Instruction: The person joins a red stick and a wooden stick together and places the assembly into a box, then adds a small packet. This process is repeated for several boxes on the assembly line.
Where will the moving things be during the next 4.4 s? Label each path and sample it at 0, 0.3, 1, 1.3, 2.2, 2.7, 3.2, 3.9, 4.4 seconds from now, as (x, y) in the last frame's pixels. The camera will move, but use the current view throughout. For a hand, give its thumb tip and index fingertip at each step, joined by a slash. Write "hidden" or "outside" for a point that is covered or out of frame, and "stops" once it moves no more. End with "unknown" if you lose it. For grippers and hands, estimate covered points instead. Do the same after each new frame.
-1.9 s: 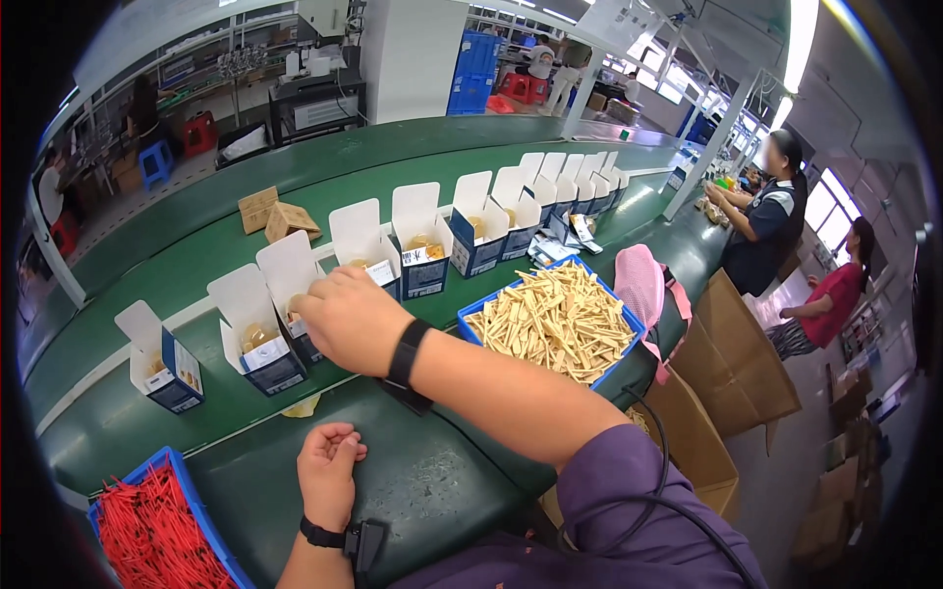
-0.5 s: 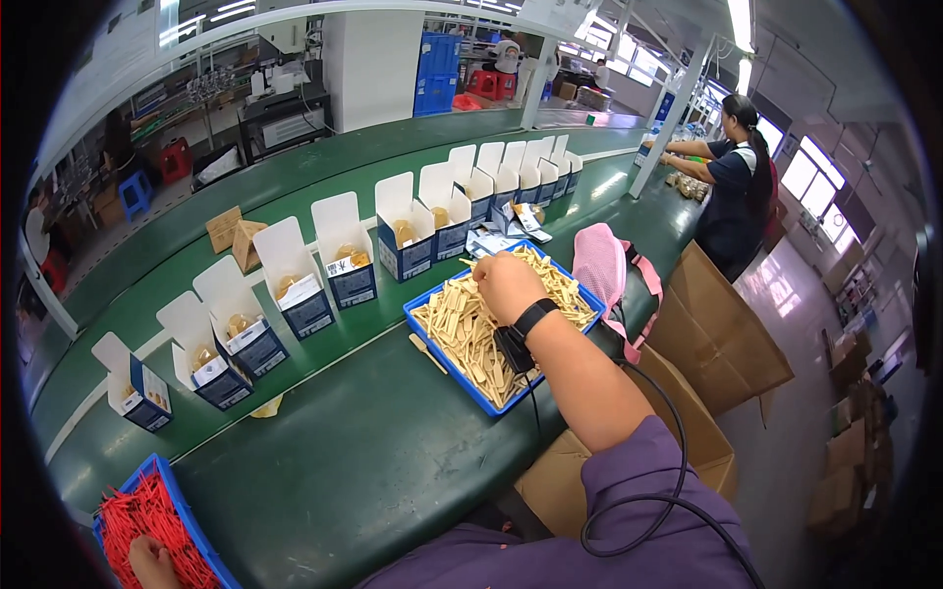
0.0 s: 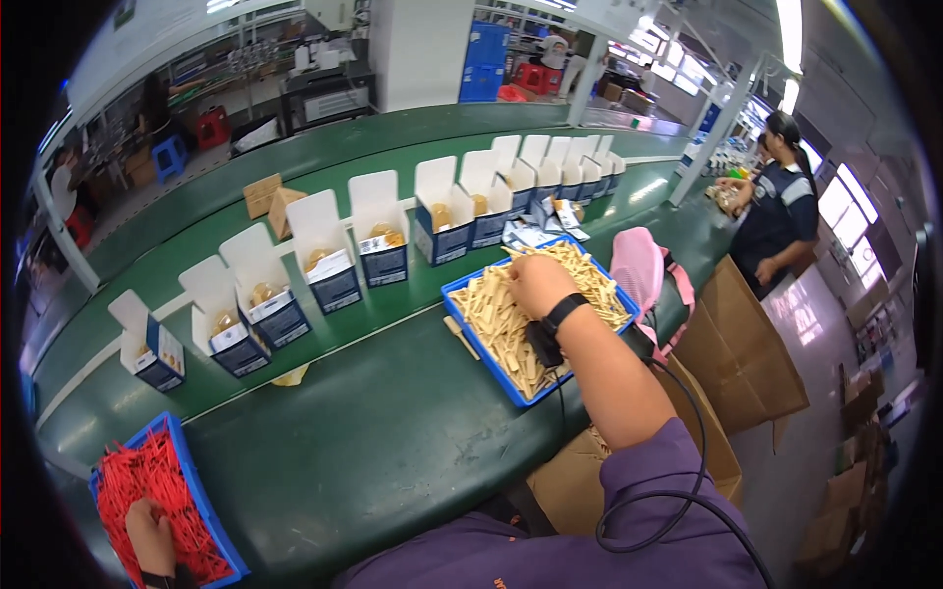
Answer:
open blue and white box: (329, 268) (329, 268) (329, 268) (329, 268) (329, 268) (321, 277) (328, 280) (316, 266) (310, 259)
red stick: hidden (153, 518) (276, 416) (349, 362) (316, 253) hidden hidden hidden hidden
flat wooden stick: (511, 256) (512, 254) (326, 372) (357, 359) (315, 258) hidden hidden hidden hidden
left hand: (157, 522)/(152, 512) (162, 525)/(155, 517) (268, 433)/(259, 427) (334, 387)/(333, 376) (359, 386)/(350, 370) (364, 390)/(359, 379) (362, 387)/(360, 376) (382, 385)/(379, 375) (378, 381)/(377, 371)
right hand: (514, 282)/(516, 277) (520, 263)/(525, 259) (329, 386)/(322, 364) (351, 360)/(353, 354) (324, 245)/(329, 241) (326, 289)/(334, 284) (331, 306)/(339, 306) (324, 303)/(328, 304) (319, 275)/(327, 278)

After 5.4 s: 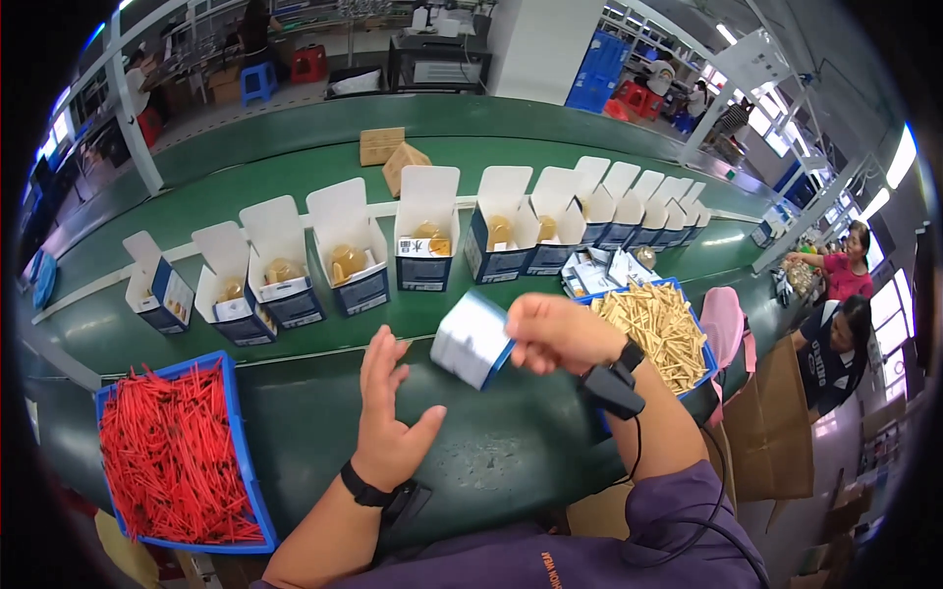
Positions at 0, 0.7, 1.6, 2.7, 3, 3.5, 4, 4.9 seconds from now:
red stick: hidden hidden hidden hidden hidden hidden (223, 440) (415, 372)
flat wooden stick: (585, 338) (585, 338) (585, 338) (585, 338) (585, 338) (568, 328) (548, 316) (404, 372)
small blue and white packet: (473, 339) (444, 430) (526, 281) (506, 251) stops
left hand: (430, 396)/(407, 343) (421, 376)/(423, 366) (447, 378)/(425, 345) (460, 386)/(452, 359) (311, 472)/(307, 452) (239, 474)/(228, 448) (232, 448)/(222, 445) (409, 335)/(393, 315)
right hand: (506, 323)/(511, 331) (439, 434)/(434, 406) (531, 293)/(531, 281) (603, 282)/(595, 271) (613, 318)/(610, 316) (589, 328)/(586, 324) (558, 328)/(552, 314) (417, 362)/(418, 356)

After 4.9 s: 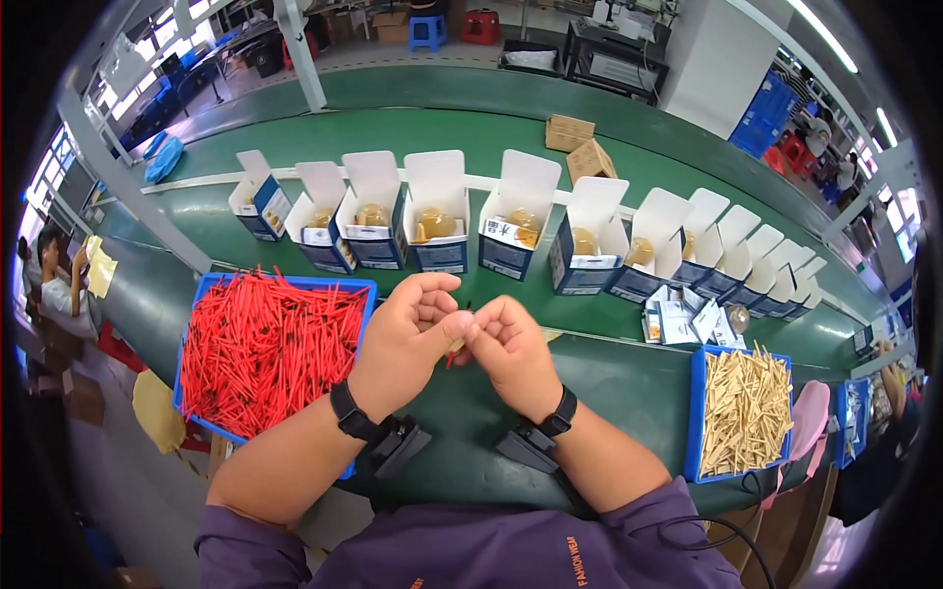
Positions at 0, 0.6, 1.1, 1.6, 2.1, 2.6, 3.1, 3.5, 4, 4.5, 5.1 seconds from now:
open blue and white box: (513, 231) (513, 231) (513, 231) (507, 225) (492, 227) (496, 203) (507, 229) stops
red stick: (455, 345) (502, 310) (565, 255) hidden hidden hidden hidden hidden hidden hidden hidden
flat wooden stick: (461, 342) (502, 321) (559, 264) hidden hidden hidden hidden hidden hidden hidden hidden
small blue and white packet: hidden hidden hidden hidden (707, 315) (707, 315) (696, 317) (699, 328) (687, 235) (652, 258) (683, 300)
left hand: (459, 309)/(456, 286) (482, 327)/(486, 329) (505, 277)/(507, 247) (472, 281)/(483, 250) (465, 294)/(480, 258) (385, 383)/(403, 350) (321, 404)/(325, 371) (514, 422)/(526, 374) (563, 316)/(560, 265) (596, 317)/(607, 269) (561, 275)/(556, 274)
right hand: (463, 336)/(467, 331) (513, 310)/(515, 305) (584, 256)/(579, 255) (506, 225)/(510, 219) (495, 251)/(497, 254) (491, 242)/(485, 232) (689, 328)/(698, 309) (704, 332)/(702, 310) (686, 256)/(688, 242) (644, 267)/(648, 261) (629, 282)/(631, 275)

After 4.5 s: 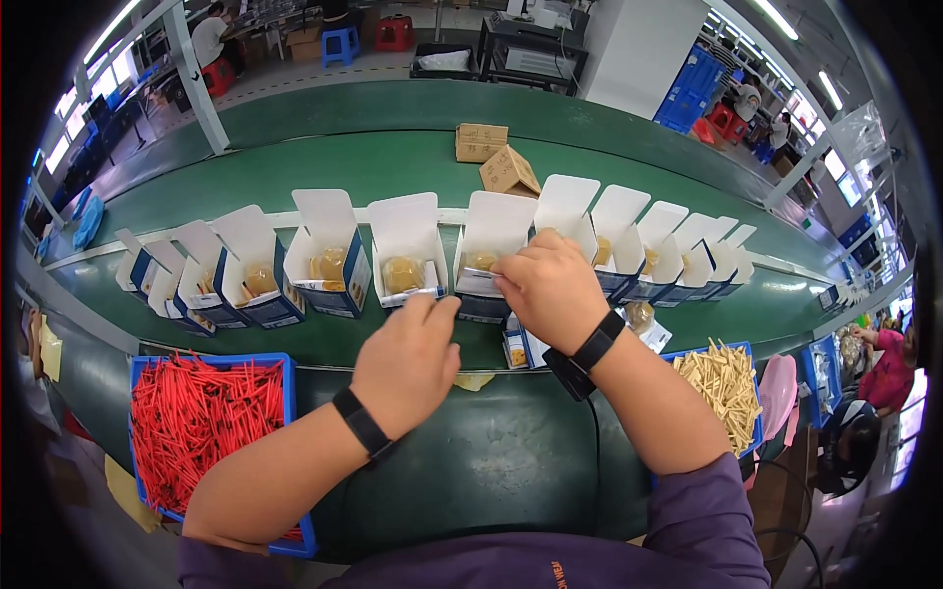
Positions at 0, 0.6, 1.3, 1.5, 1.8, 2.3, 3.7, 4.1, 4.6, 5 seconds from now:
open blue and white box: (408, 268) (411, 271) (361, 376) (429, 385) stops
open blue and white box: (488, 267) (488, 268) (509, 383) stops
open blue and white box: (566, 221) (566, 221) (566, 221) (566, 221) (566, 221) (566, 221) (552, 243) (530, 201) (493, 172) (507, 172)
small blue and white packet: (482, 283) (497, 343) (515, 414) stops
small blue and white packet: hidden hidden (607, 325) (583, 313) (568, 306) (605, 234) (546, 262) hidden hidden hidden
bunch of blue and white packets: (553, 336) (553, 336) (553, 336) (553, 336) (553, 336) (553, 336) (553, 336) (553, 336) (553, 336) (525, 333)
left hand: (447, 353)/(450, 296) (407, 307)/(400, 308) (366, 443)/(361, 398) (377, 454)/(373, 406) (414, 549)/(415, 517) (441, 537)/(437, 512) (458, 525)/(455, 506) (468, 527)/(462, 508) stops
right hand: (503, 284)/(508, 275) (493, 302)/(493, 293) (505, 424)/(501, 406) (578, 332)/(575, 308) (579, 317)/(574, 303) (604, 239)/(601, 223) (549, 261)/(549, 258) (550, 229)/(545, 229) (500, 206)/(499, 190) (515, 341)/(489, 291)

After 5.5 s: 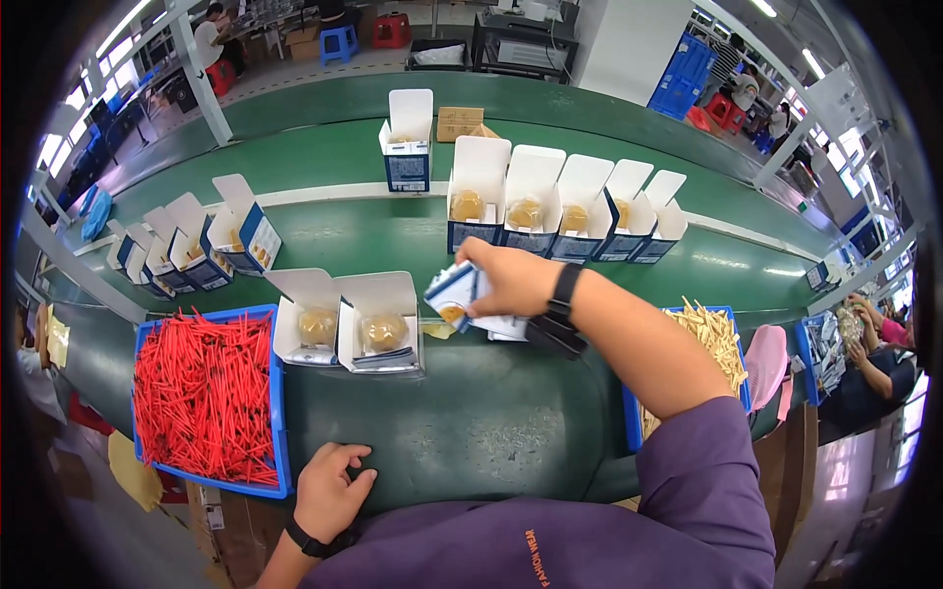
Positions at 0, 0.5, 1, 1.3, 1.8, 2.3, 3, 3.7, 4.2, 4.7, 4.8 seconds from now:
bunch of blue and white packets: (464, 296) (523, 407) stops
wrapped amber ball: (528, 273) (528, 273) (524, 265) (529, 264) (588, 285) hidden hidden hidden hidden hidden hidden
small blue and white packet: hidden (514, 295) (514, 295) (514, 295) (514, 295) (514, 295) (492, 287) (500, 263) (447, 171) (380, 199) (385, 215)
left hand: (369, 477)/(365, 455) (371, 469)/(369, 451) (373, 461)/(370, 446) (358, 456)/(356, 441) (358, 451)/(354, 438) unknown
right hand: (471, 312)/(461, 263) (526, 344)/(530, 310) (523, 281)/(526, 265) (509, 284)/(507, 271) (578, 294)/(569, 283) (687, 264)/(690, 256) (510, 315)/(515, 300) (501, 288)/(508, 263) (459, 175)/(463, 167) (385, 196)/(393, 192) (388, 211)/(397, 210)

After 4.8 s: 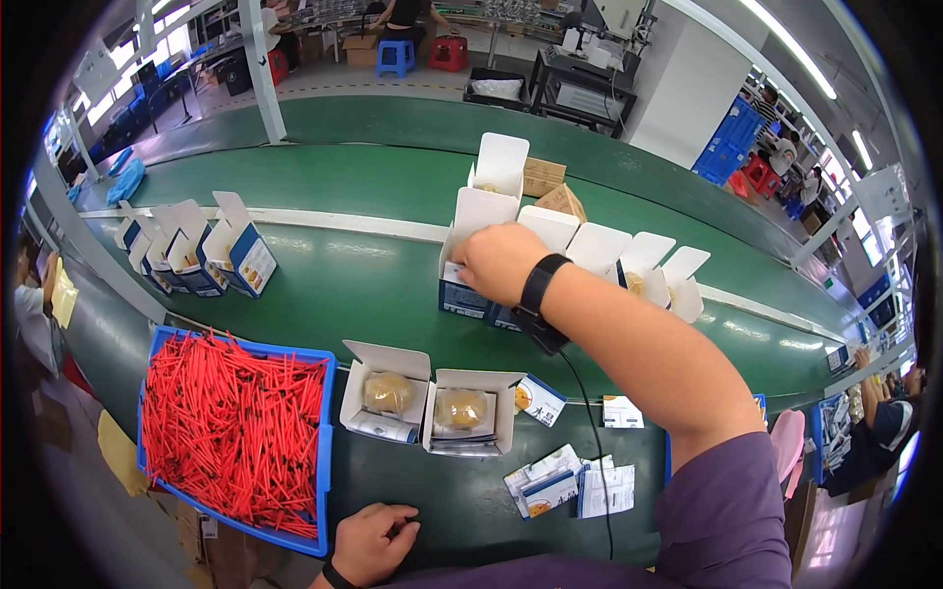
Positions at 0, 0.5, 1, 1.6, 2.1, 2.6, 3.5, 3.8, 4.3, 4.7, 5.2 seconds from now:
open blue and white box: (470, 265) (447, 231) (444, 189) (432, 192) stops
open blue and white box: (538, 258) (538, 258) (538, 258) (538, 258) (538, 258) (538, 258) (601, 128) (721, 199) (672, 238) stops
small blue and white packet: (538, 401) (538, 401) (538, 401) (533, 395) (505, 262) (460, 280) hidden hidden hidden hidden hidden
small blue and white packet: (623, 412) (623, 412) (623, 412) (623, 412) (623, 412) (623, 412) (623, 412) (623, 412) (623, 412) (615, 410) (500, 269)
left hand: (416, 527)/(413, 514) (418, 525)/(414, 512) (419, 530)/(418, 514) (408, 520)/(405, 508) (405, 524)/(404, 510) (409, 523)/(409, 511) (401, 522)/(401, 511) (397, 519)/(397, 508) (388, 518)/(389, 509) (394, 519)/(395, 509) (402, 521)/(402, 511)
right hand: (460, 270)/(468, 268) (452, 267)/(459, 262) (432, 207)/(430, 190) (538, 405)/(546, 376) (502, 277)/(509, 271) (474, 283)/(483, 282) (613, 174)/(623, 159) (716, 217)/(717, 209) (680, 252)/(675, 240) (619, 418)/(613, 387) (510, 281)/(510, 273)

